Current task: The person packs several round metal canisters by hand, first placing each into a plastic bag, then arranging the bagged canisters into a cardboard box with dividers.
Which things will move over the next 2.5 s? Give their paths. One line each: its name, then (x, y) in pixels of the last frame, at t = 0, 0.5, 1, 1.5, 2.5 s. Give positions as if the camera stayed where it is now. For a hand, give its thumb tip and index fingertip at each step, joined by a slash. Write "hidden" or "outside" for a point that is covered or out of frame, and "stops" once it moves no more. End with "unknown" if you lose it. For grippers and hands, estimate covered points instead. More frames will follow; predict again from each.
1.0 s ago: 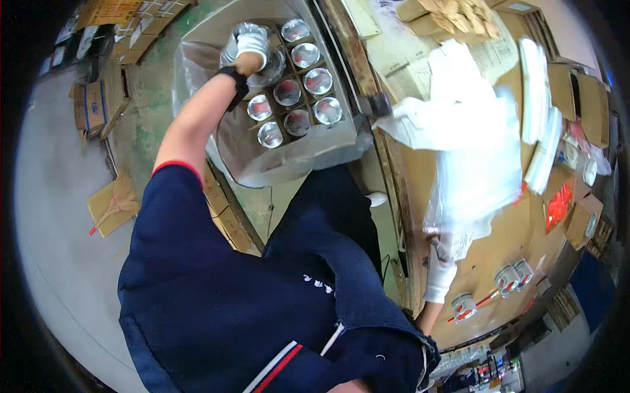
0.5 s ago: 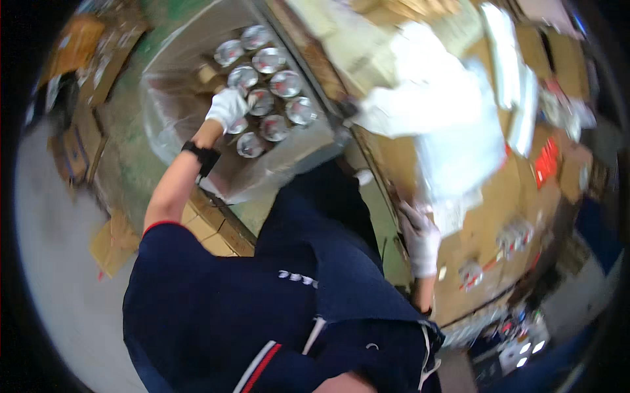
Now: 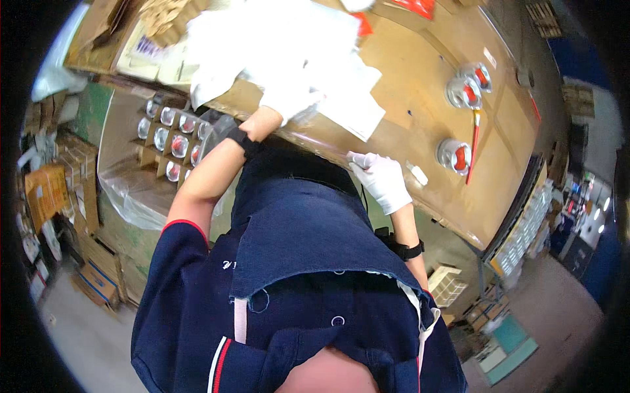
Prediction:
metal canister with red center: (454, 155) (450, 150) (436, 159) (383, 135) (390, 107)
clear plastic bag: hidden hidden (314, 85) (344, 110) (398, 111)
left hand: (311, 84)/(312, 68) (315, 73)/(305, 68) (346, 93)/(339, 78) (365, 116)/(363, 109) (384, 103)/(390, 83)
right hand: (352, 165)/(351, 161) (449, 156)/(453, 155) (430, 158)/(443, 158) (397, 127)/(386, 122) (443, 121)/(446, 124)

